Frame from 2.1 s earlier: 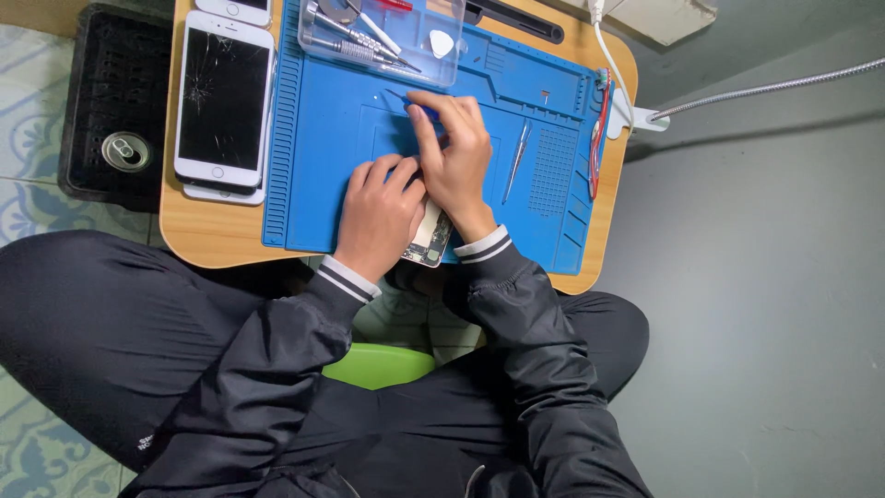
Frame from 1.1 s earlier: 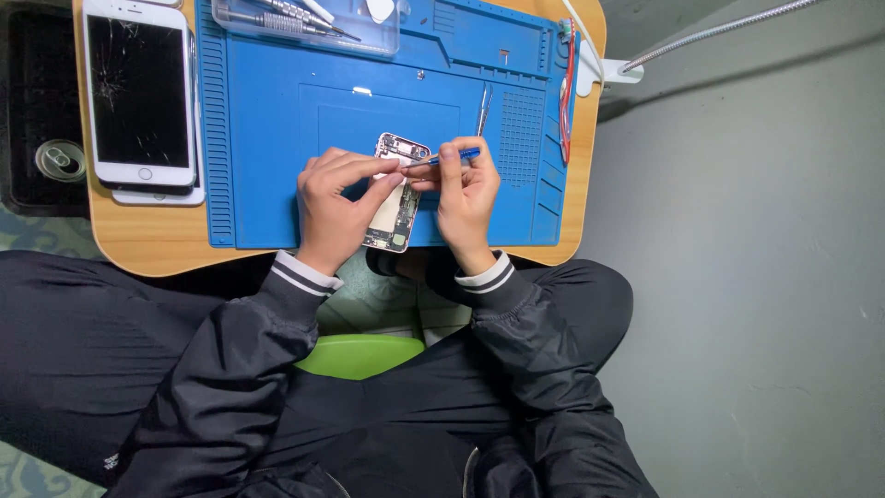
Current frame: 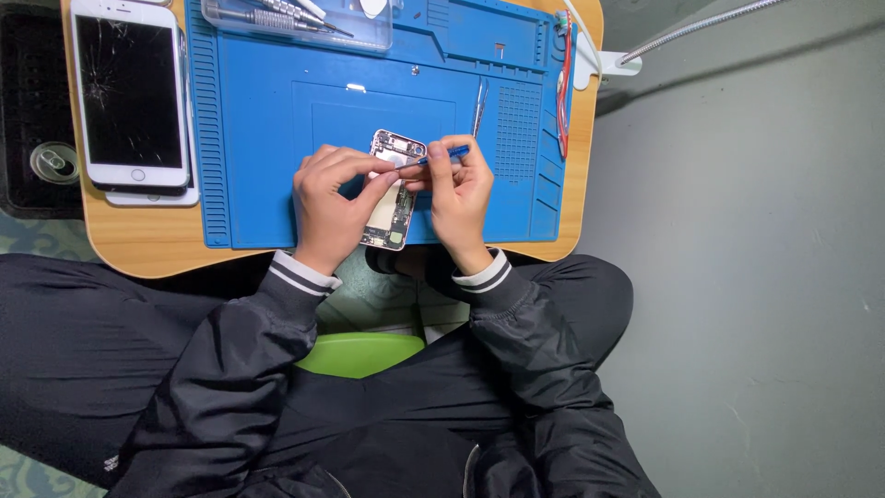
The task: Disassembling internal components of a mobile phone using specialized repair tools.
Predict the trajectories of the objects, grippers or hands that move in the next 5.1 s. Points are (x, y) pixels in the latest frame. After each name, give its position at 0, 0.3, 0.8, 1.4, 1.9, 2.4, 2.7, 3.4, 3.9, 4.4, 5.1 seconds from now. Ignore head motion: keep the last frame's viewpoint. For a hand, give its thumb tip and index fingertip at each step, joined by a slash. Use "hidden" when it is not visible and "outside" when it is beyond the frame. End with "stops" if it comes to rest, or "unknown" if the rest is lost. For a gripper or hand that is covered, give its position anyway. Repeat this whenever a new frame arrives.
blue-handled screwdriver: (433, 158) (436, 157) (435, 158) (433, 159) (435, 160) (432, 158) (428, 159) (429, 158) (432, 159) (434, 156) (398, 129)
left hand: (394, 171)/(392, 170) (394, 169)/(391, 172) (395, 171)/(390, 173) (395, 171)/(388, 171) (394, 171)/(390, 171) (393, 168)/(389, 164) (393, 168)/(389, 169) (395, 169)/(388, 165) (393, 169)/(390, 169) (397, 170)/(385, 151) (392, 178)/(379, 154)
right hand: (437, 147)/(436, 149) (443, 146)/(439, 150) (441, 147)/(437, 151) (434, 148)/(432, 153) (439, 147)/(435, 153) (435, 148)/(432, 151) (430, 149)/(428, 154) (435, 148)/(432, 152) (436, 147)/(431, 153) (439, 144)/(435, 150) (382, 122)/(391, 127)

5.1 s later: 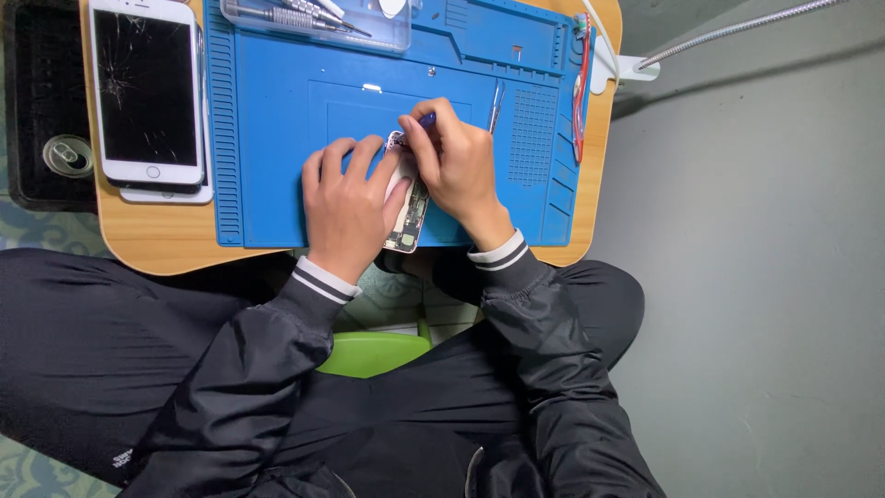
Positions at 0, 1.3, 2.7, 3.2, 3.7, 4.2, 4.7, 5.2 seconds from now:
blue-handled screwdriver: (418, 127) (410, 130) (415, 138) (416, 133) (417, 131) (424, 110) outside outside
right hand: (402, 120)/(410, 125) (385, 125)/(395, 97) (393, 129)/(395, 110) (407, 117)/(395, 100) (405, 118)/(402, 108) (428, 109)/(437, 72) (395, 12)/outside outside

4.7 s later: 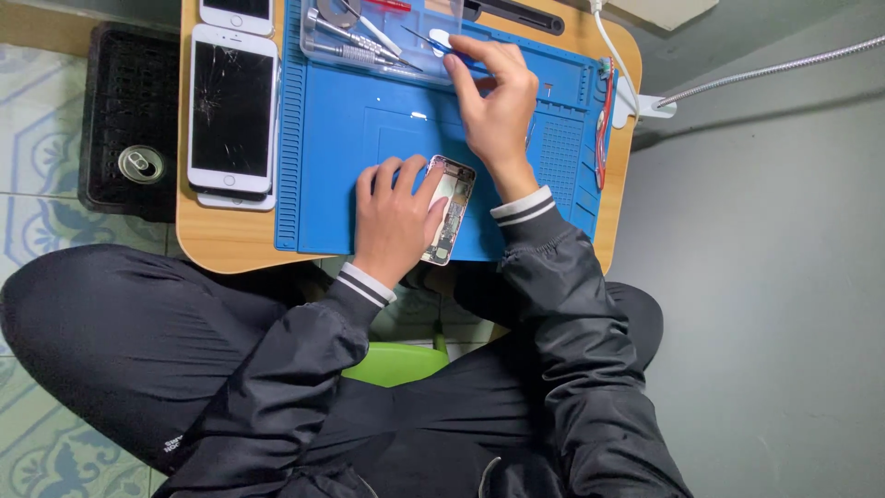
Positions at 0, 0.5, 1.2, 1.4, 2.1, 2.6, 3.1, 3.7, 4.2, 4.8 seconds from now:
blue-handled screwdriver: (434, 43) (376, 12) (379, 40) stops
white-handled screwdriver: (373, 29) (373, 29) (378, 35) (374, 36) (414, 84) (414, 94) (486, 134) (486, 194) stops
left hand: (440, 200)/(438, 163) (440, 199)/(435, 165) (441, 199)/(437, 166) (444, 197)/(436, 160) (443, 194)/(437, 160) (445, 194)/(434, 173) (441, 189)/(439, 170) (453, 208)/(456, 200) stops
right hand: (447, 60)/(448, 40) (388, 27)/(386, 13) (377, 37)/(397, 37) (379, 41)/(401, 38) (422, 89)/(419, 84) (402, 98)/(403, 91) (503, 121)/(489, 128) (506, 181)/(497, 186) (510, 184)/(499, 189) (513, 186)/(501, 189)

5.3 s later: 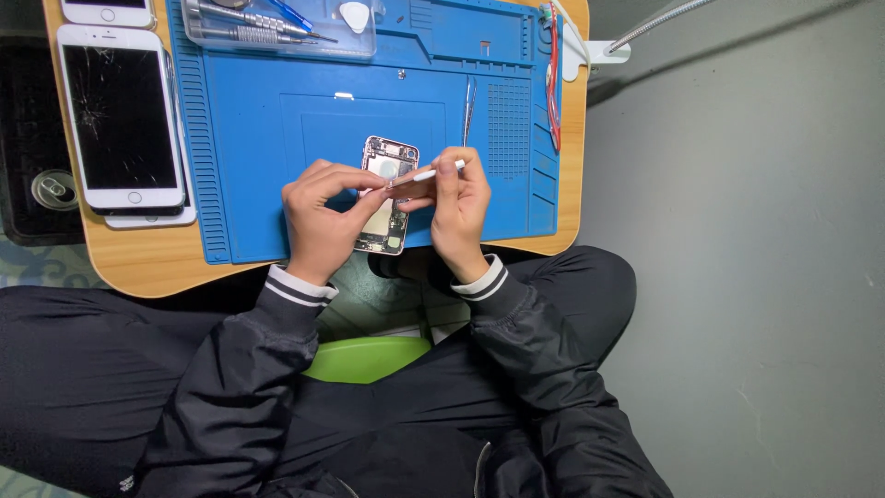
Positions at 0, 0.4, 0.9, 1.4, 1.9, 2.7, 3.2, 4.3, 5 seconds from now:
white-handled screwdriver: (426, 174) (425, 176) (423, 176) (401, 140) (383, 140) (379, 140) (376, 142) (384, 144) (384, 141)
left hand: (387, 186)/(383, 188) (389, 190)/(383, 192) (388, 188)/(384, 189) (382, 182)/(371, 173) stops
right hand: (452, 161)/(444, 165) (446, 162)/(440, 166) (444, 163)/(438, 167) (394, 127)/(400, 133) (371, 131)/(378, 134) (366, 132)/(374, 134) (362, 130)/(355, 108) (367, 132)/(364, 116) (373, 127)/(365, 120)

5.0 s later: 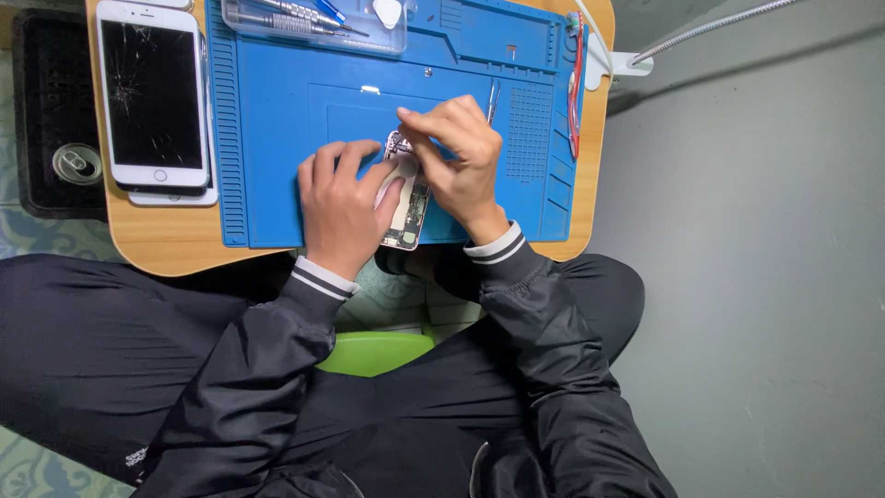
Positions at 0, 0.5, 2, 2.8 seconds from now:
white-handled screwdriver: (413, 137) (414, 137) (581, 243) (554, 223)
left hand: (400, 176)/(394, 167) (400, 174)/(396, 164) (392, 176)/(391, 140) (394, 172)/(384, 129)
right hand: (404, 123)/(397, 116) (404, 123)/(397, 115) (613, 248)/(614, 256) (567, 241)/(577, 246)

